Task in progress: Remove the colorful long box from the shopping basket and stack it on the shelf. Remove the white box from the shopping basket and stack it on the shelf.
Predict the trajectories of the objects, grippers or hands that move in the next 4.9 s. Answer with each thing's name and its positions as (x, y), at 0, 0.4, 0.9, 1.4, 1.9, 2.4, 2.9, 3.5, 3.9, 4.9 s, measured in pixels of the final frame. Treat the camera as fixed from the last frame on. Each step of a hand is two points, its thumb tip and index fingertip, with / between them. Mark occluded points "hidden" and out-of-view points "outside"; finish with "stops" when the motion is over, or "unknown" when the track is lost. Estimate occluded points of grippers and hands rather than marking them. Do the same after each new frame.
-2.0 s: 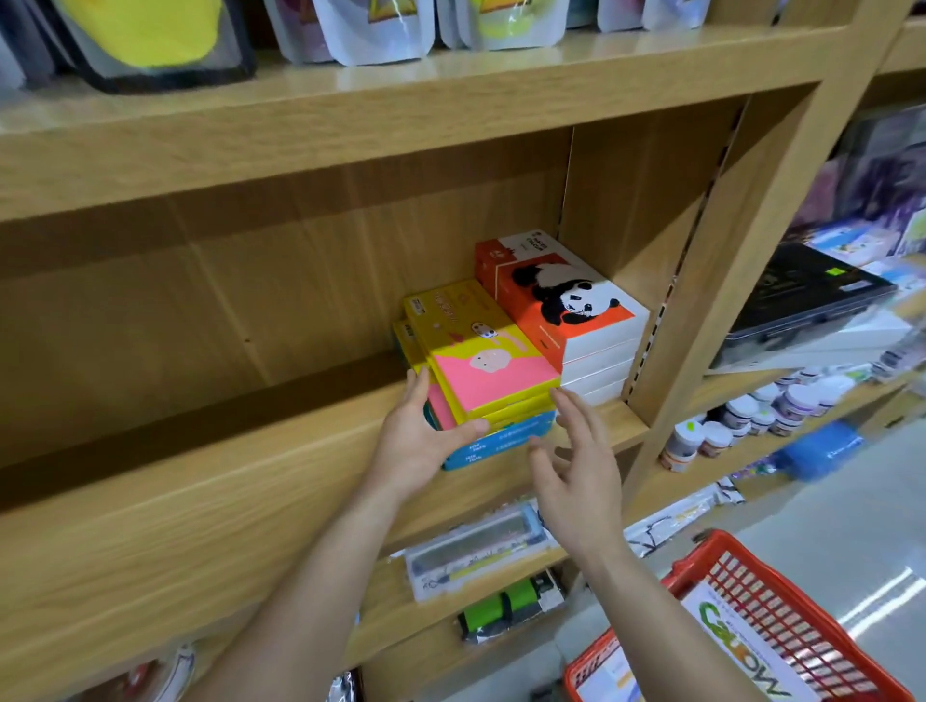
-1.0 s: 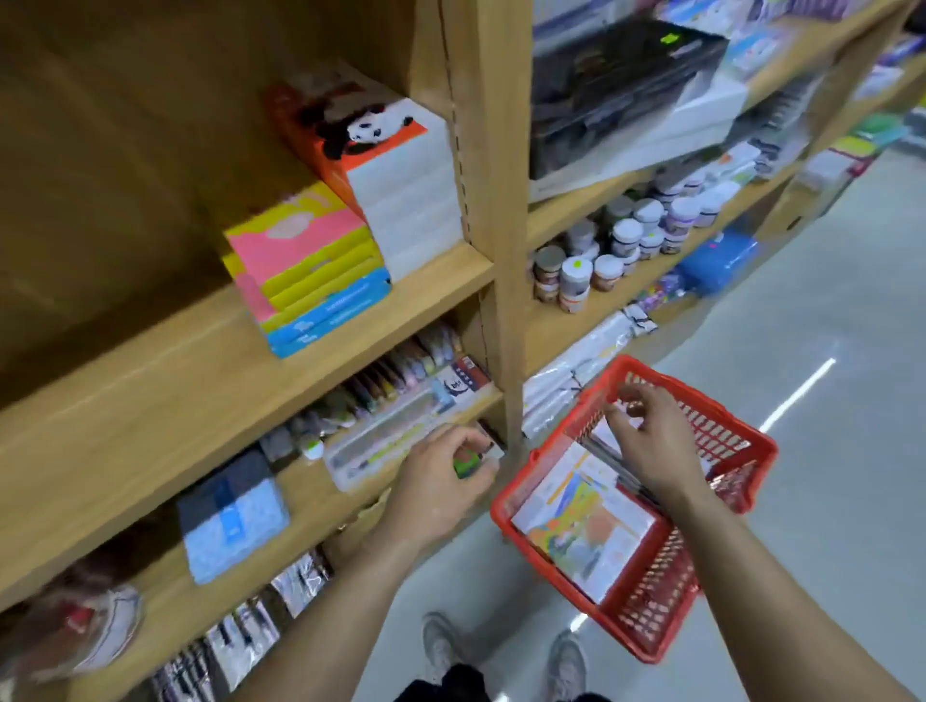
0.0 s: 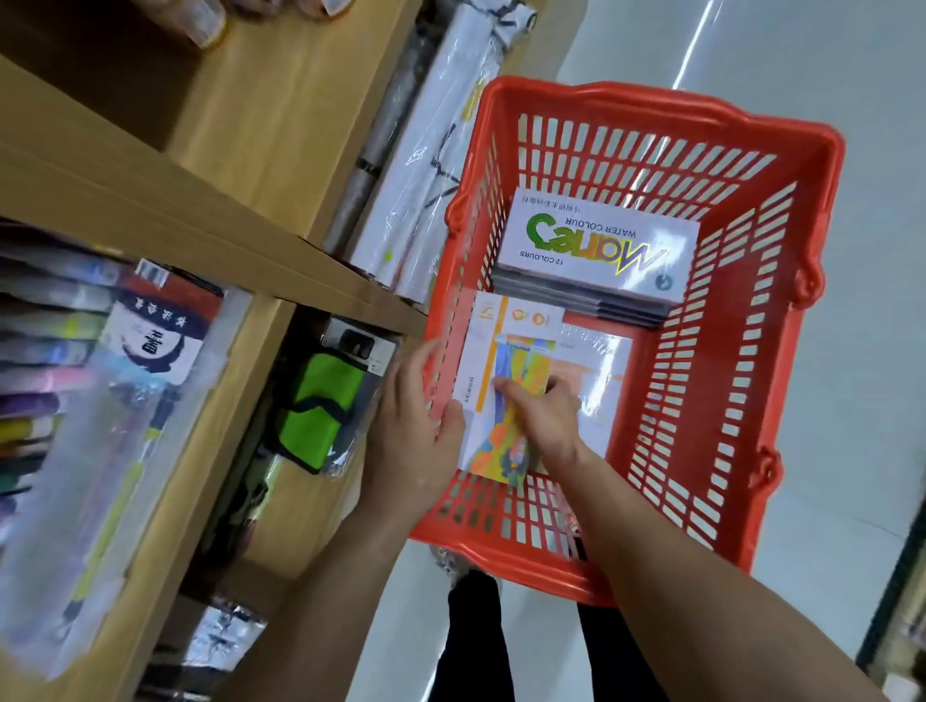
stack of colorful long boxes: (505, 388) (527, 389) (753, 423) (721, 559) hidden hidden hidden hidden hidden hidden
left hand: (450, 402)/(435, 340) (458, 398)/(440, 336) (470, 408)/(440, 349) (682, 641)/(587, 441) unknown
right hand: (494, 377)/(513, 383) (519, 377)/(560, 368) (774, 417)/(783, 391) (802, 637)/(735, 434) unknown

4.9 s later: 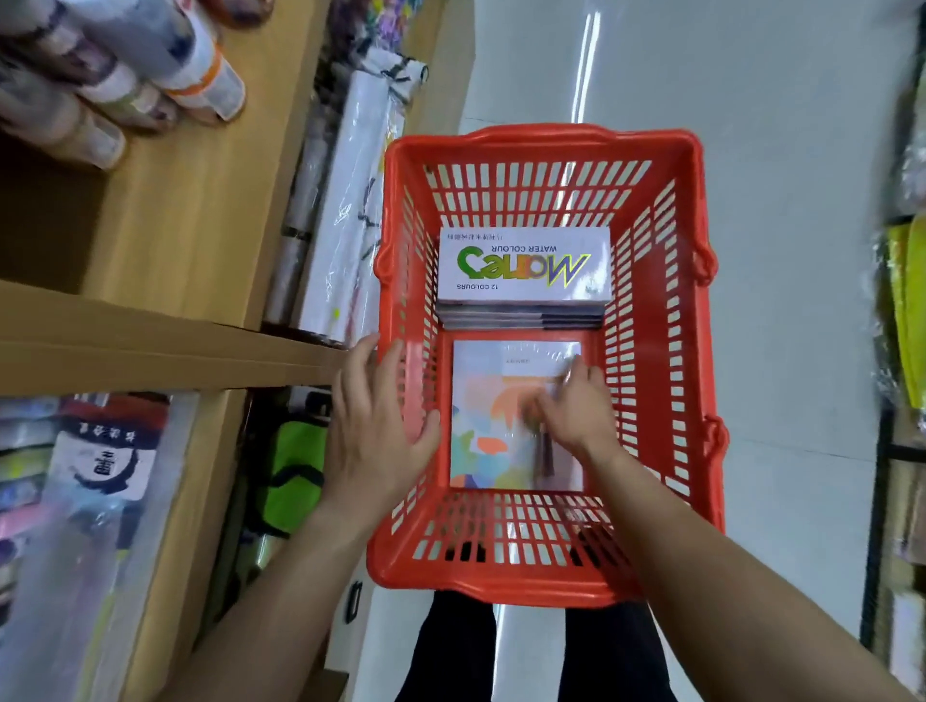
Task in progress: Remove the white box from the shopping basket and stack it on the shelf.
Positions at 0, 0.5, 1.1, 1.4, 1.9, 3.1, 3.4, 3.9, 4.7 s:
stack of white Marie's watercolour boxes: (524, 266) (515, 267) (517, 272) (519, 294) (517, 306) (521, 315) (525, 318) (518, 357) (513, 365)
right hand: (543, 390)/(575, 370) (557, 261)/(578, 241) (509, 259)/(556, 253) (508, 279)/(544, 263) (504, 296)/(543, 291) (504, 305)/(539, 279) (505, 306)/(532, 277) (503, 367)/(541, 291) (510, 376)/(552, 309)

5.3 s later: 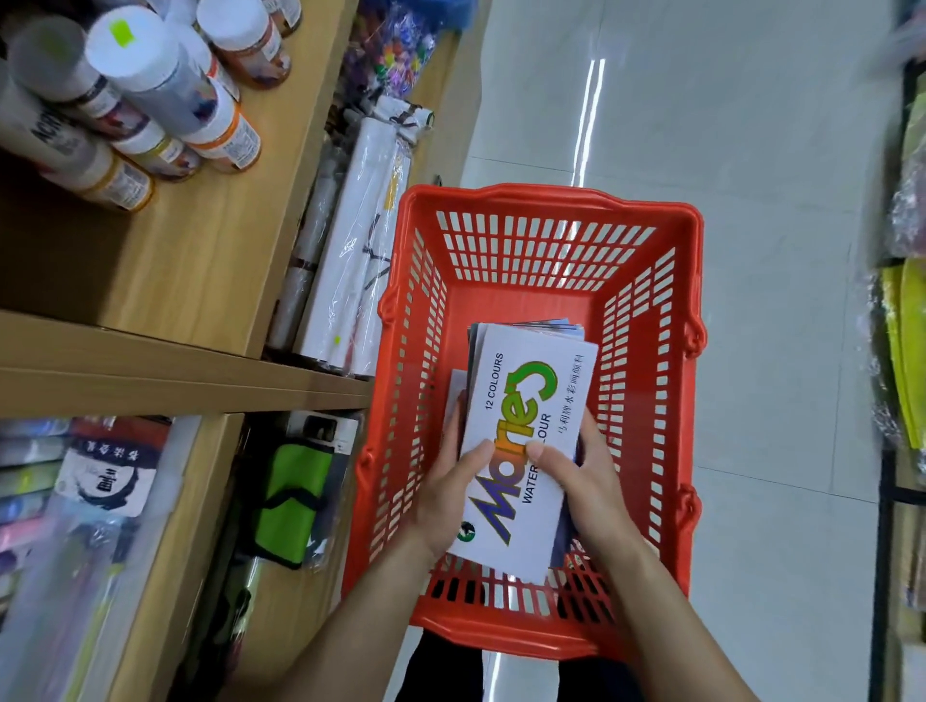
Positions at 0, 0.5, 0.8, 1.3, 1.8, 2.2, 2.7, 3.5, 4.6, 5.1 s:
stack of white Marie's watercolour boxes: (521, 446) (543, 452) (595, 465) hidden hidden hidden hidden hidden hidden hidden
left hand: (493, 441)/(481, 400) (510, 445)/(475, 382) (539, 452)/(476, 360) unknown
right hand: (526, 444)/(543, 396) (556, 431)/(551, 392) (603, 423)/(572, 362) unknown

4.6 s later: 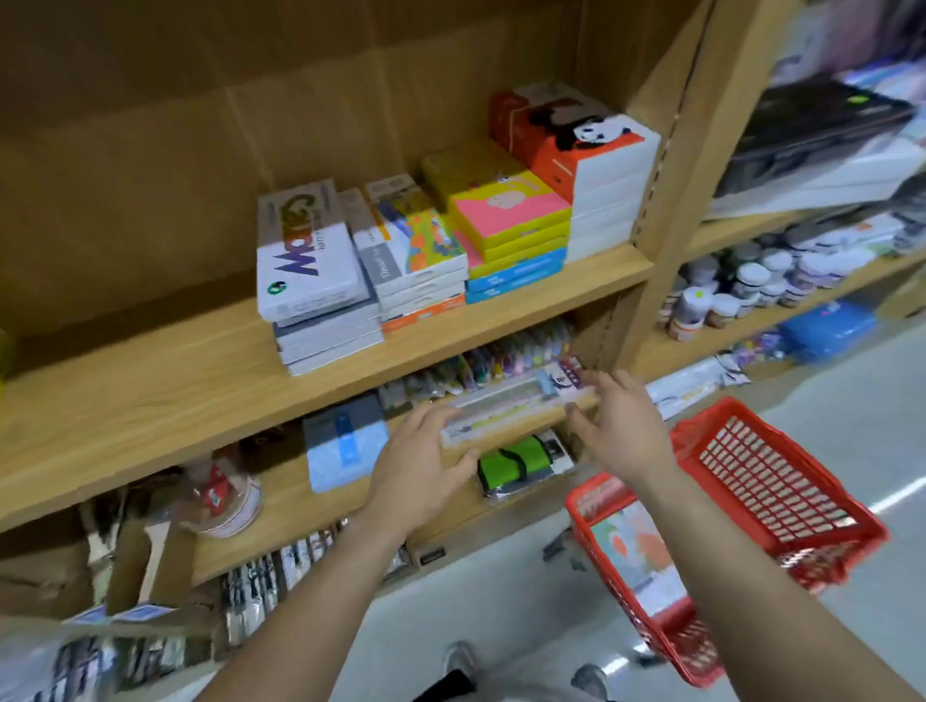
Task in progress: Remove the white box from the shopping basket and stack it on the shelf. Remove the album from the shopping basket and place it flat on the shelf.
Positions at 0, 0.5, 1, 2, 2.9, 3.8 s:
album with pastel abstract cover: (641, 554) (641, 554) (640, 539) (752, 473) (287, 428) (80, 383)
left hand: (473, 448)/(463, 412) (633, 489)/(617, 456) (623, 485)/(620, 451) (698, 463)/(684, 452) (200, 495)/(193, 467) (67, 443)/(27, 409)
right hand: (570, 410)/(583, 383) (723, 536)/(745, 523) (659, 531)/(682, 529) (778, 421)/(799, 444) (364, 415)/(365, 374) (116, 427)/(180, 360)

